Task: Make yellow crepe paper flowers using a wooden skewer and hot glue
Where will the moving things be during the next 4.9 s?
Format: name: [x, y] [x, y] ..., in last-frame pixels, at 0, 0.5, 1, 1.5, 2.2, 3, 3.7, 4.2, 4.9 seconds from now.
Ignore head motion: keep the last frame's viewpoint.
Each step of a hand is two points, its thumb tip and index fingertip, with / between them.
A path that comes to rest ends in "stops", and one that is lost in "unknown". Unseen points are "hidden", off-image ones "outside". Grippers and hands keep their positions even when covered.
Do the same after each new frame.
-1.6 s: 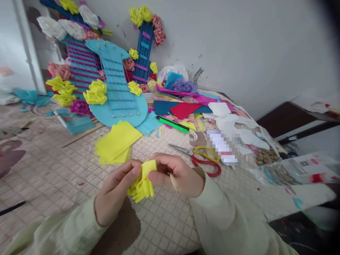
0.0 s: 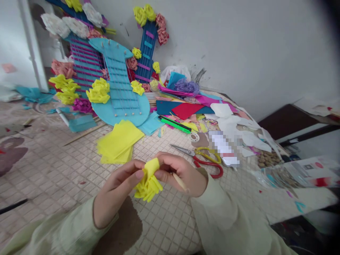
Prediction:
yellow crepe paper flower: [149, 181] [149, 179] [146, 168] [145, 171] [147, 176] [143, 172] [140, 173] [139, 176] [140, 178]
wooden skewer: [180, 182] [185, 180] [174, 177] [171, 191] [167, 186] [144, 163] [142, 162] [140, 164] [140, 166]
left hand: [145, 172]/[148, 169] [153, 190]/[150, 180] [147, 171]/[143, 163] [148, 170]/[144, 165] [152, 180]/[148, 175] [146, 169]/[140, 165] [142, 166]/[138, 160] [142, 166]/[140, 163] [145, 168]/[143, 164]
right hand: [154, 174]/[155, 176] [155, 177]/[155, 178] [150, 176]/[156, 162] [149, 178]/[152, 173] [148, 186]/[152, 171] [157, 162]/[157, 167] [156, 162]/[154, 162] [156, 166]/[149, 161] [157, 168]/[148, 164]

